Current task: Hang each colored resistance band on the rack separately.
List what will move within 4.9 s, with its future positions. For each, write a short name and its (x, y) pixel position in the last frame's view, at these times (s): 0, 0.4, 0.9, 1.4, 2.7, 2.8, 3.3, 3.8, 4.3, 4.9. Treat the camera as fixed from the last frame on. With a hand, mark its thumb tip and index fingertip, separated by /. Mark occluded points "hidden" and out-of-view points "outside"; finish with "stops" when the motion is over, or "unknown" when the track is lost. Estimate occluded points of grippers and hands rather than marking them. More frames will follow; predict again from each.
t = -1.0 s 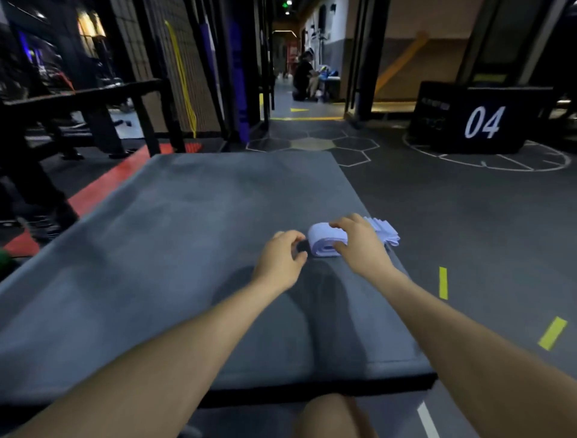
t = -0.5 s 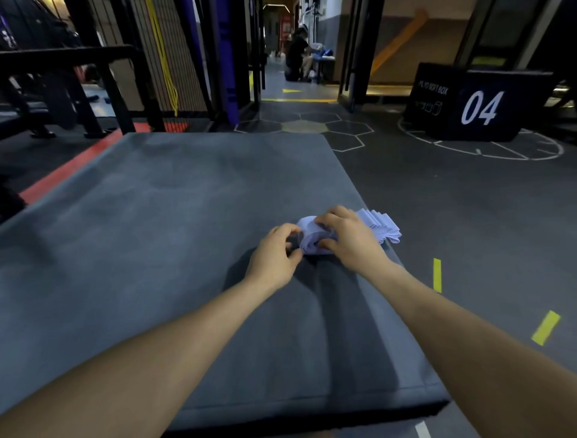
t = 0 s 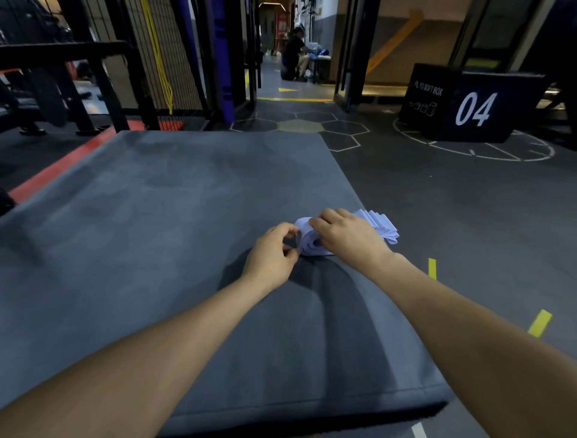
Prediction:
bundle of light blue resistance bands: (344, 232) (319, 230) (3, 259) hidden hidden hidden hidden hidden hidden hidden
left hand: (293, 251)/(299, 236) (280, 227)/(285, 205) outside unknown
right hand: (341, 260)/(331, 246) (318, 203)/(316, 208) outside unknown

